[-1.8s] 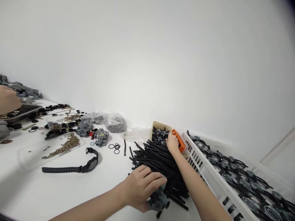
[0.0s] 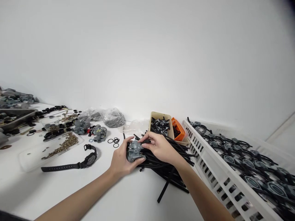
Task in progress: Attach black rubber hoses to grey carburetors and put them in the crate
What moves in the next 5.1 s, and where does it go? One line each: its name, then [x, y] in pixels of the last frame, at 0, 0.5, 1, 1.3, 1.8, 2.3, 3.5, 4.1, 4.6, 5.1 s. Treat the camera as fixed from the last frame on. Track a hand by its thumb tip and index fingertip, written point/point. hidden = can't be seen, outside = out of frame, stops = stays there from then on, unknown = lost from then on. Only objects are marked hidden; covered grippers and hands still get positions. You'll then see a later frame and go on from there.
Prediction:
small cap with short black rubber hose: [146, 141] [146, 144] [146, 146] [147, 146] [147, 147] stops
left hand: [142, 157]/[133, 138] [143, 158]/[134, 139] [144, 159]/[135, 139] [144, 160]/[135, 139] [144, 161]/[136, 139] [144, 161]/[136, 140] [145, 163]/[137, 141] stops
right hand: [143, 145]/[140, 143] [143, 150]/[137, 146] [145, 149]/[138, 148] [146, 149]/[138, 149] [145, 151]/[138, 149] [146, 151]/[139, 149] [146, 152]/[140, 151] stops

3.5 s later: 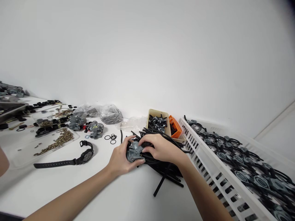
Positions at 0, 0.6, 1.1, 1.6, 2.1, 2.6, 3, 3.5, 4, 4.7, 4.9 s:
small cap with short black rubber hose: [146, 144] [145, 144] [146, 145] [146, 145] [144, 141] [144, 141] [143, 139] [142, 138] [138, 135] stops
left hand: [142, 159]/[135, 138] [143, 160]/[135, 138] [143, 160]/[135, 138] [142, 160]/[135, 138] [142, 159]/[135, 138] [142, 159]/[135, 137] [142, 159]/[135, 137] [141, 157]/[133, 136] [136, 149]/[133, 135] stops
right hand: [144, 149]/[138, 147] [142, 150]/[140, 148] [145, 151]/[138, 148] [144, 150]/[139, 148] [138, 149]/[139, 144] [141, 156]/[139, 145] [137, 154]/[141, 147] [138, 152]/[138, 144] [139, 140]/[132, 139] stops

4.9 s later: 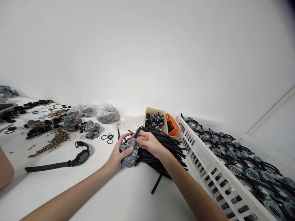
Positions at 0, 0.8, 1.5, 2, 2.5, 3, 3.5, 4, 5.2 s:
right hand: [135, 139]/[131, 138] [134, 139]/[136, 139] [133, 139]/[129, 137] [135, 137]/[131, 137] [132, 139]/[132, 134] [136, 136]/[131, 139] [135, 140]/[134, 135] [133, 140]/[130, 139] [137, 141]/[138, 139]

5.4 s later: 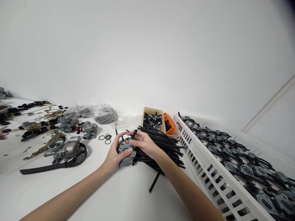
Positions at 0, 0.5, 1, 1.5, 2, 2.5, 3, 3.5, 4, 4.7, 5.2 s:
grey carburetor: [126, 153] [127, 153] [127, 154] [127, 152] [126, 151] [118, 140] [118, 137] [117, 136] [120, 139] stops
small cap with short black rubber hose: [134, 134] [134, 133] [135, 136] [133, 134] [131, 132] [112, 124] [113, 120] [110, 119] [114, 122] stops
long black rubber hose: hidden hidden hidden hidden hidden [156, 131] [176, 114] [159, 120] [154, 125] [152, 127] [149, 135]
left hand: [131, 148]/[127, 133] [131, 147]/[126, 133] [133, 148]/[127, 133] [132, 147]/[126, 133] [131, 145]/[125, 131] [112, 129]/[119, 132] [108, 129]/[120, 129] [111, 129]/[115, 133] [115, 130]/[119, 136] stops
right hand: [130, 142]/[128, 136] [135, 139]/[134, 140] [127, 144]/[129, 139] [130, 140]/[127, 139] [128, 138]/[125, 136] [156, 130]/[154, 129] [175, 110]/[174, 106] [167, 111]/[169, 114] [163, 119]/[163, 122] [157, 121]/[158, 120] [159, 126]/[150, 133]

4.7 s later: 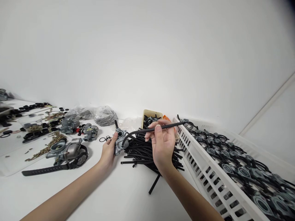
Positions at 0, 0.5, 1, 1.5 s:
long black rubber hose: [152, 130] [150, 137] [155, 153] [146, 155]
right hand: [157, 124]/[158, 123] [159, 128]/[151, 136] [131, 137]/[131, 135] [125, 144]/[125, 142]

